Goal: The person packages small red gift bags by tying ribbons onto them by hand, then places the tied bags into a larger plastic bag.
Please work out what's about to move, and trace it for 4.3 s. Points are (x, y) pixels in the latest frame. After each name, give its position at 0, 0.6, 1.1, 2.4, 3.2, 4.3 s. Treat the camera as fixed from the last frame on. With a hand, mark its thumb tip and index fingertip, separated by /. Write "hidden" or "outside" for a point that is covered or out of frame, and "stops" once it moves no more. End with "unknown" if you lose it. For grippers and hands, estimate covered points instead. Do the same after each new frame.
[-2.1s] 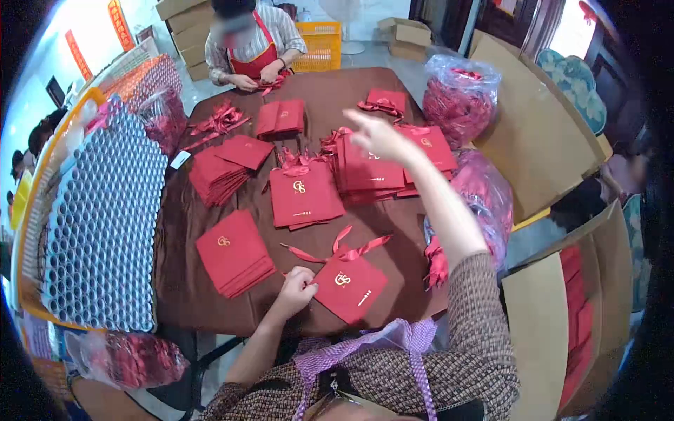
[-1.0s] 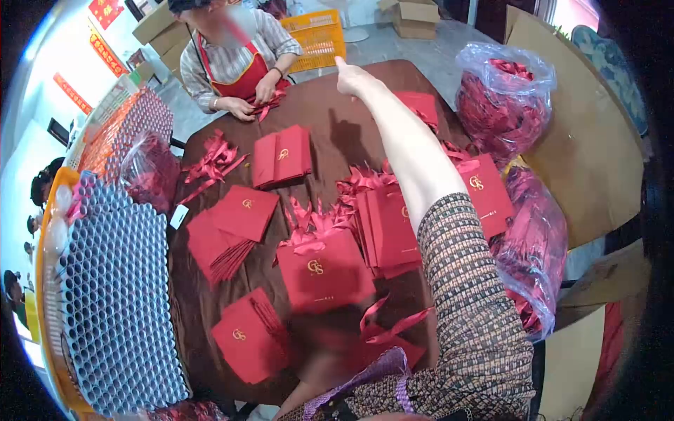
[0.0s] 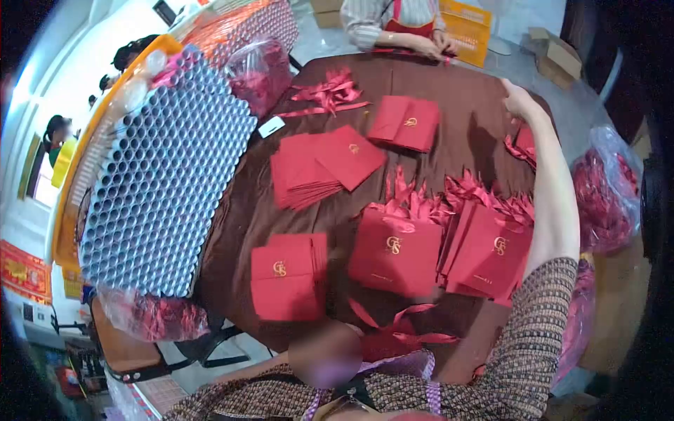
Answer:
right hand: (503, 99)/(499, 75) (519, 99)/(521, 91) (515, 159)/(517, 153) (477, 330)/(470, 280) unknown

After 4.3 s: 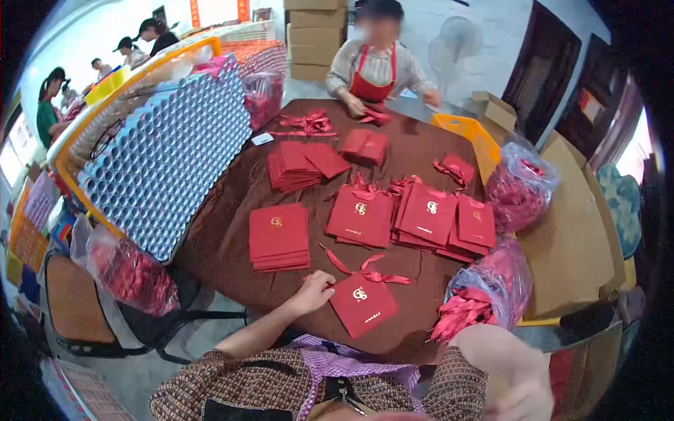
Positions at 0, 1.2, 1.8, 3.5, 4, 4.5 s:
clear plastic bag of red gift bags: (128, 274) (128, 274) (119, 264) hidden (257, 255) (391, 252)
left hand: (333, 291)/(332, 284) (17, 262)/(20, 241) (84, 233)/(87, 229) unknown
right hand: outside (235, 199)/(239, 190) (99, 256)/(98, 225) unknown

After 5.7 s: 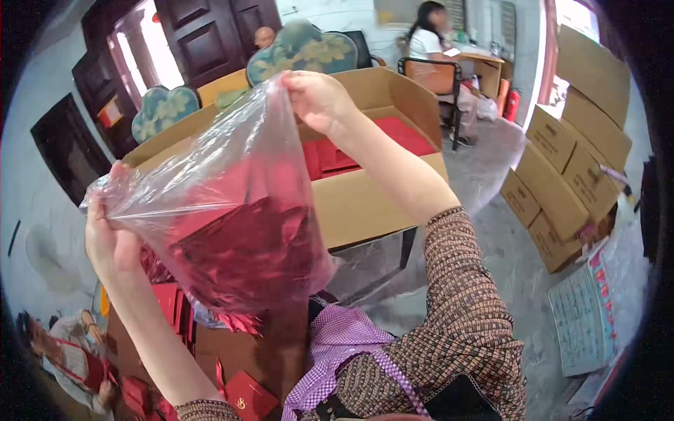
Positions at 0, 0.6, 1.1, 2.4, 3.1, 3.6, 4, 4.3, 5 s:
clear plastic bag of red gift bags: (237, 216) (281, 165) (293, 162) (266, 189) (254, 197) (231, 210) (225, 217) (221, 223) (199, 249)
left hand: (98, 188)/(114, 169) (140, 117)/(156, 104) (152, 100)/(166, 89) (133, 147)/(150, 131) (124, 162)/(140, 145) (105, 179)/(122, 161) (95, 191)/(111, 173) (90, 197)/(107, 179) (87, 187)/(99, 171)
right hand: (285, 76)/(278, 78) (336, 37)/(328, 37) (355, 24)/(345, 21) (321, 66)/(316, 69) (305, 72)/(302, 73) (283, 79)/(276, 82) (273, 84)/(265, 88) (265, 89)/(257, 95) (226, 102)/(212, 106)

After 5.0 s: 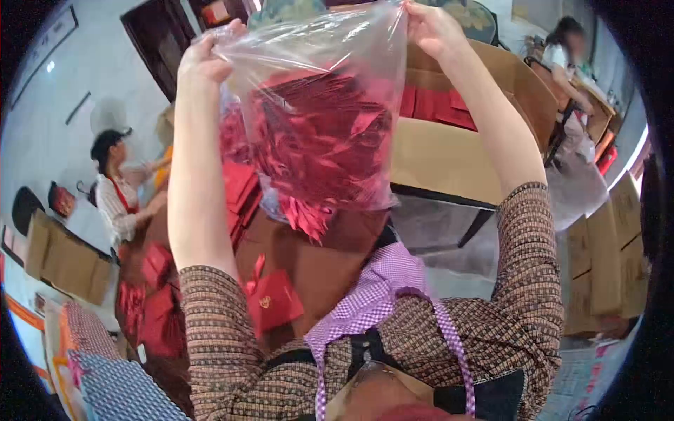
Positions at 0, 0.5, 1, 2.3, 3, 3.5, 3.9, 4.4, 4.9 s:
clear plastic bag of red gift bags: (319, 121) (357, 85) (397, 85) (333, 116) (197, 221) (209, 202) (235, 199) (226, 226) (210, 230)
left hand: (214, 32)/(231, 24) (239, 22)/(251, 14) (276, 0)/outside (195, 35)/(206, 25) (80, 196)/(88, 171) (88, 186)/(99, 166) (115, 172)/(124, 156) (127, 198)/(137, 185) (136, 225)/(134, 215)
right hand: (408, 7)/(388, 6) outside outside outside (259, 49)/(247, 53) (236, 74)/(231, 79) (258, 84)/(253, 87) (260, 103)/(251, 109) (244, 132)/(238, 139)

